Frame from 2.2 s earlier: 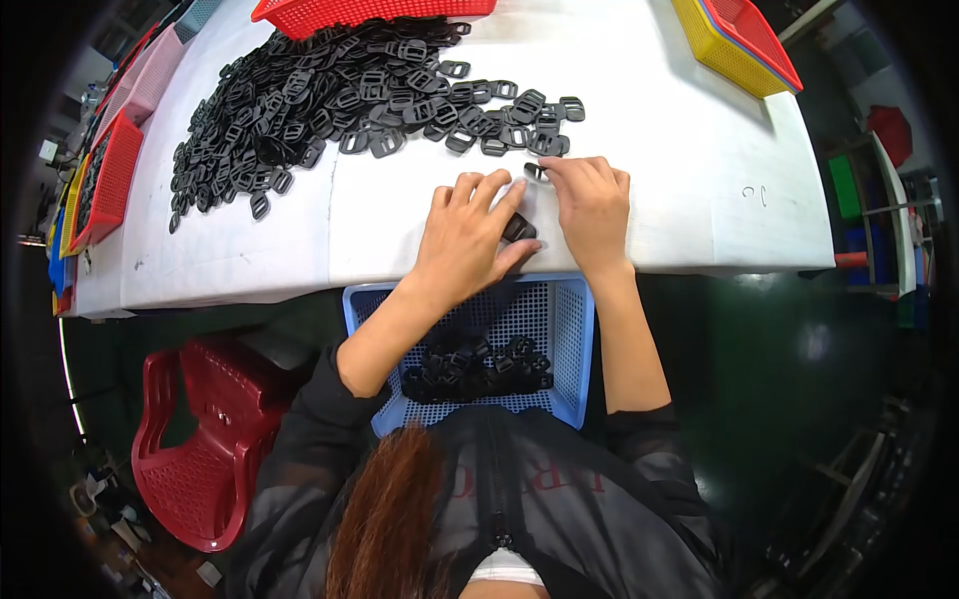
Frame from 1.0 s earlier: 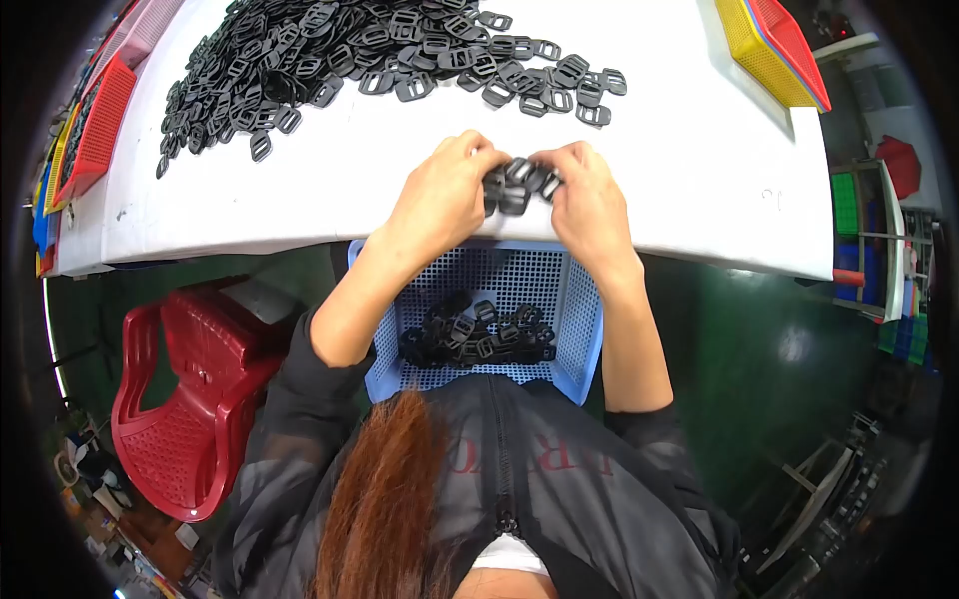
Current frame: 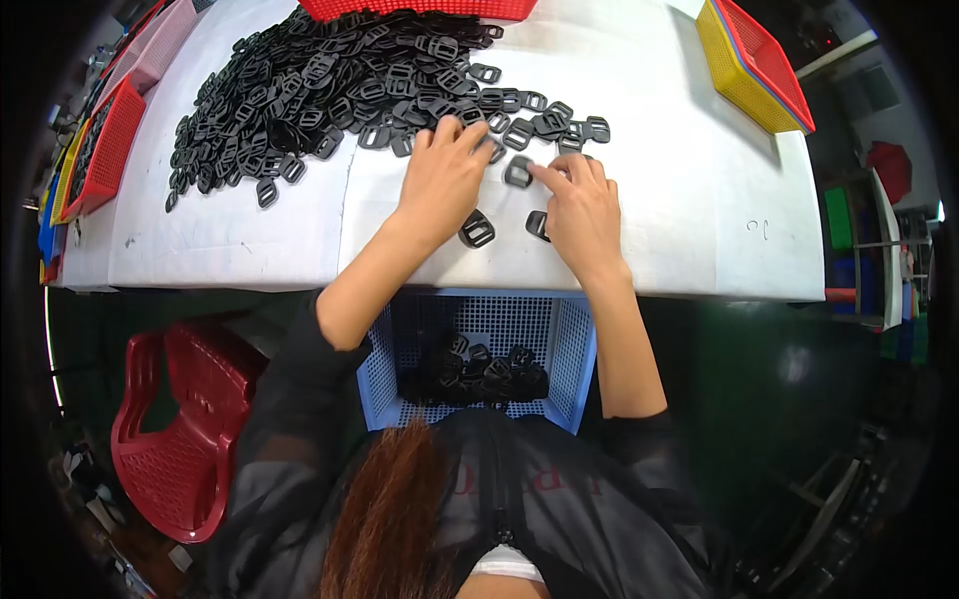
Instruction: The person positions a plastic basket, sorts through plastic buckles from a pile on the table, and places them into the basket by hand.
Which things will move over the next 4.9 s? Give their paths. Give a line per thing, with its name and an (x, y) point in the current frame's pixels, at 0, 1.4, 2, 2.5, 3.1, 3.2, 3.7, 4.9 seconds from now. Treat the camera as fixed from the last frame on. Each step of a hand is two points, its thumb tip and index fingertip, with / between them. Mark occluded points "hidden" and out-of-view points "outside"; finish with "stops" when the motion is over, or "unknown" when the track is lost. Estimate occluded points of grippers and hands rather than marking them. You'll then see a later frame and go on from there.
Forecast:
black plastic buckle: (518, 172) (513, 208) (513, 208) (513, 208) (513, 208) (513, 208) hidden hidden
black plastic buckle: hidden (587, 212) (580, 241) (580, 241) (580, 241) (580, 241) (580, 241) hidden
black plastic buckle: hidden (577, 130) (578, 132) (593, 181) (572, 177) (568, 177) hidden hidden
left hand: (461, 170)/(488, 146) (549, 145)/(550, 127) (545, 128)/(543, 110) (558, 134)/(551, 117) (523, 75)/(532, 63) (480, 93)/(493, 80) (509, 196)/(515, 153) (472, 210)/(481, 174)
right hand: (555, 196)/(533, 170) (592, 206)/(592, 197) (590, 156)/(584, 142) (602, 144)/(603, 127) (582, 186)/(552, 171) (591, 182)/(568, 162) (531, 181)/(534, 143) (541, 143)/(535, 138)

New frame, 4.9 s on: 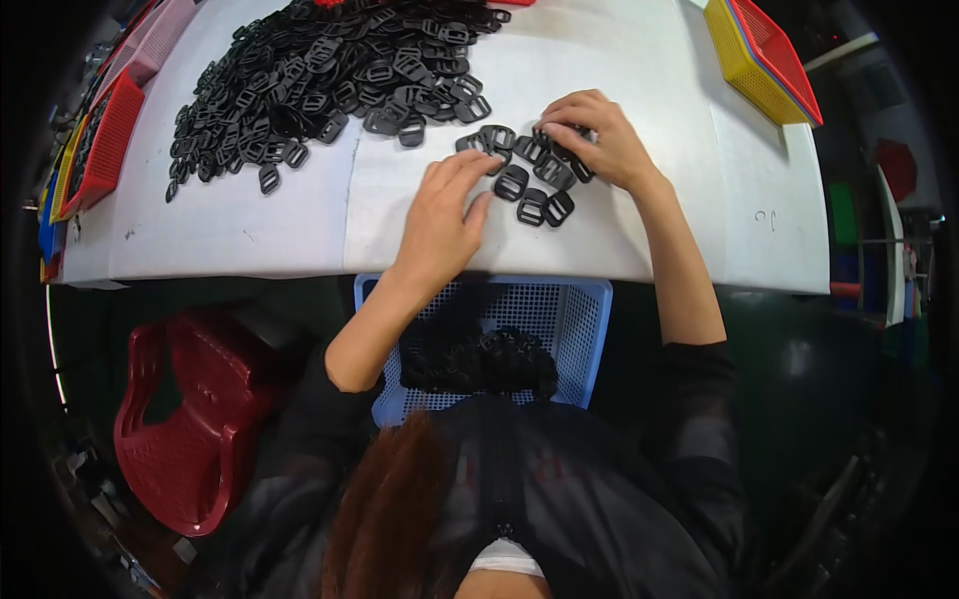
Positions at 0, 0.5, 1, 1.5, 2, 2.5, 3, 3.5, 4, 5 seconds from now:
black plastic buckle: hidden (500, 216) (494, 224) (494, 224) (494, 224) (494, 224) (480, 263) hidden hidden hidden
black plastic buckle: (557, 208) (570, 216) (568, 219) (547, 226) (537, 237) (537, 237) hidden hidden hidden hidden
black plastic buckle: hidden hidden hidden hidden hidden hidden (596, 182) (579, 211) stops
left hand: (481, 194)/(491, 157) (493, 227)/(503, 201) (449, 162)/(456, 147) (489, 158)/(503, 141) (451, 146)/(482, 128) (449, 160)/(485, 146) (458, 228)/(479, 228) (513, 145)/(554, 125) (551, 136)/(556, 114) (507, 141)/(508, 137)
right hand: (551, 127)/(545, 122) (564, 219)/(572, 193) (579, 180)/(582, 167) (573, 218)/(570, 195) (555, 186)/(530, 161) (552, 203)/(533, 174) (531, 265)/(511, 243) (589, 201)/(593, 185) (606, 179)/(612, 160) (537, 129)/(528, 102)

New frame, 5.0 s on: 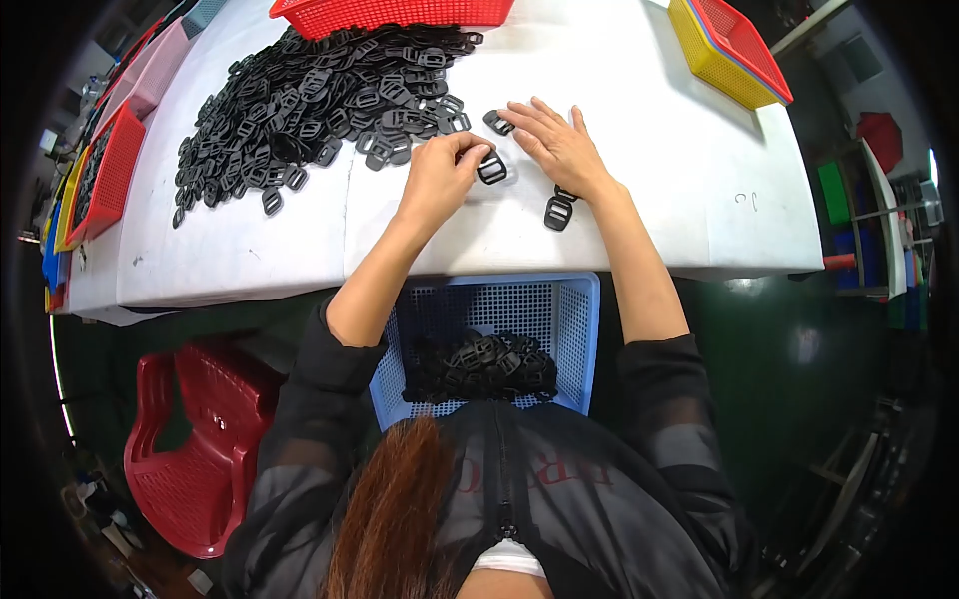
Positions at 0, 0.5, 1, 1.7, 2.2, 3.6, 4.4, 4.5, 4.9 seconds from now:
black plastic buckle: (557, 214) (518, 278) hidden hidden hidden hidden hidden hidden hidden
black plastic buckle: hidden hidden hidden (506, 196) (518, 222) stops
black plastic buckle: hidden hidden hidden (470, 212) (458, 232) stops
black plastic buckle: hidden hidden hidden hidden hidden (453, 118) (502, 108) (505, 107) (513, 104)
left hand: (485, 151)/(487, 148) (396, 181)/(401, 160) (398, 125)/(384, 110) (464, 236)/(464, 202) (474, 203)/(477, 181) (393, 142)/(393, 126) (380, 127)/(383, 113) (398, 130)/(404, 114) (479, 147)/(484, 133)
right hand: (513, 138)/(503, 114) (478, 245)/(463, 224) (457, 102)/(454, 90) (507, 215)/(511, 186) (514, 234)/(513, 212) (455, 133)/(457, 112) (499, 116)/(506, 102) (500, 123)/(506, 108) (527, 137)/(527, 120)

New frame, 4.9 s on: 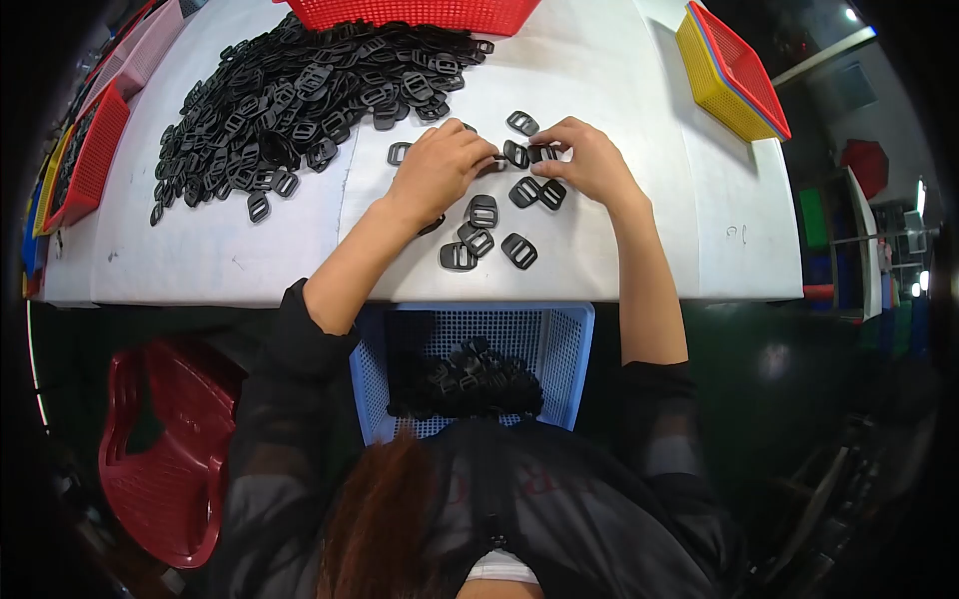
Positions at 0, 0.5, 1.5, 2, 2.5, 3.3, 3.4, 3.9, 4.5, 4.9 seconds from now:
left hand: (486, 167)/(492, 153) (514, 162)/(515, 148) (390, 228)/(395, 206) (401, 203)/(398, 178) (473, 178)/(465, 140) (462, 337)/(470, 309) (363, 285)/(356, 256) (331, 131)/(305, 125) (304, 128)/(303, 120) (254, 119)/(252, 114)
right hand: (534, 161)/(536, 142) (563, 172)/(569, 156) (499, 252)/(494, 228) (536, 234)/(544, 201) (496, 164)/(491, 133) (501, 332)/(492, 299) (520, 335)/(510, 303) (475, 201)/(482, 156) (492, 216)/(509, 159) (494, 214)/(506, 165)

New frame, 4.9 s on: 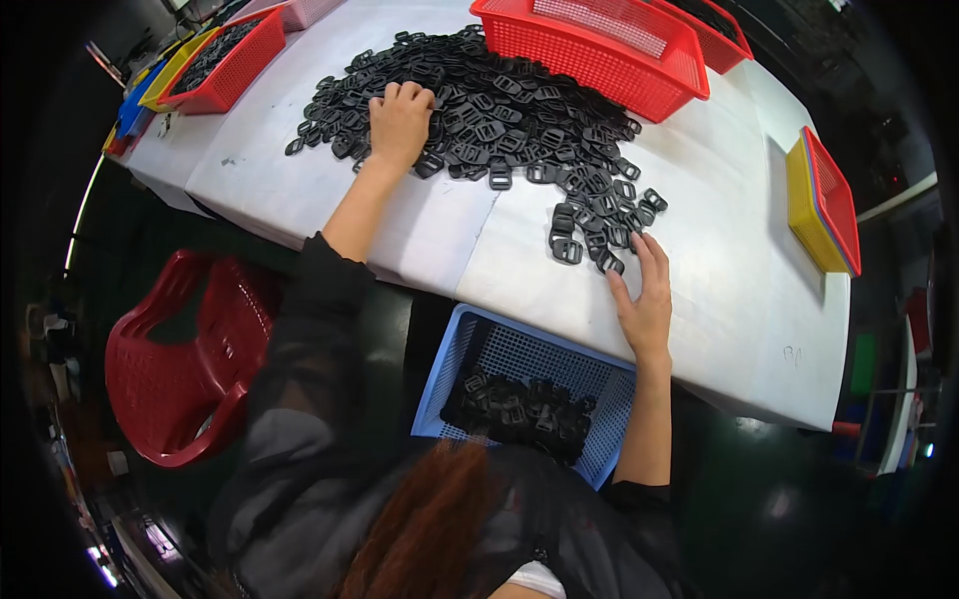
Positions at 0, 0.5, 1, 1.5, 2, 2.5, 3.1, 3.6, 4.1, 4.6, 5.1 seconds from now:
black plastic buckle: hidden hidden hidden (579, 283) (598, 282) (599, 282) (599, 282) (599, 282) (599, 282) (596, 280) hidden
black plastic buckle: hidden hidden hidden (612, 263) (626, 294) (626, 294) (626, 294) (626, 294) (626, 294) hidden hidden
black plastic buckle: hidden hidden hidden (564, 238) (564, 238) (559, 255) (560, 251) (560, 251) (560, 251) (562, 261) hidden
thin plastic scrap: hidden (636, 268) (789, 336) hidden hidden hidden hidden hidden hidden hidden hidden
left hand: (430, 109)/(430, 104) (627, 266)/(632, 255) (648, 281)/(661, 268) (573, 294)/(582, 274) (591, 288)/(600, 271) (548, 274)/(558, 255) (566, 224)/(566, 211) (543, 219)/(548, 199) (552, 234)/(557, 219) (566, 237)/(577, 221) (582, 281)/(595, 269)
right hand: (613, 273)/(636, 236) (642, 277)/(648, 263) (786, 342)/(790, 336) (610, 279)/(616, 265) (638, 273)/(626, 237) (637, 293)/(626, 265) (629, 260)/(629, 246) (636, 273)/(626, 249) (643, 310)/(626, 268) (607, 278)/(612, 248) (622, 310)/(627, 290)

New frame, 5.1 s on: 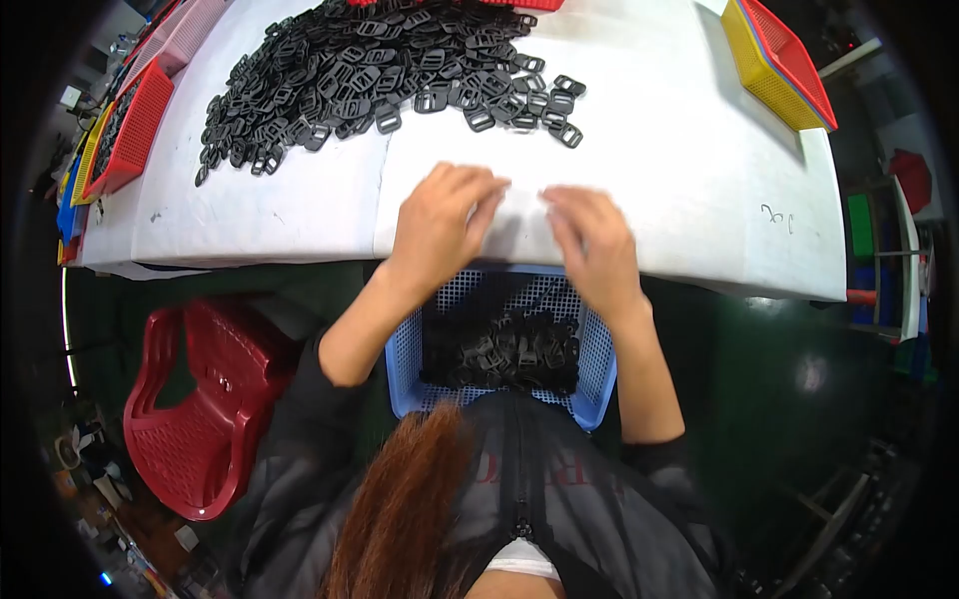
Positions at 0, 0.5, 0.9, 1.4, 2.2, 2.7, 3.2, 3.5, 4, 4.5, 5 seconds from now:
black plastic buckle: hidden (507, 177) (502, 203) stops
black plastic buckle: (565, 133) (564, 129) (555, 150) (556, 153) (556, 153) (556, 153) (556, 153) (556, 153) (556, 153) (556, 153) hidden
left hand: (494, 196)/(505, 178) (504, 159)/(510, 146) (528, 128)/(529, 115) (526, 101)/(529, 81) (463, 96)/(469, 83) (518, 136)/(517, 113) (473, 133)/(481, 114) (485, 142)/(488, 121) (422, 135)/(429, 116) (456, 127)/(466, 109) (458, 142)/(464, 120)
right hand: (552, 214)/(551, 189) (564, 174)/(569, 139) (557, 130)/(553, 101) (595, 122)/(591, 110) (581, 98)/(583, 90) (588, 114)/(592, 107) (588, 121)/(587, 112) (590, 109)/(593, 97) (584, 121)/(553, 92) (551, 115)/(542, 95) (521, 142)/(512, 117)

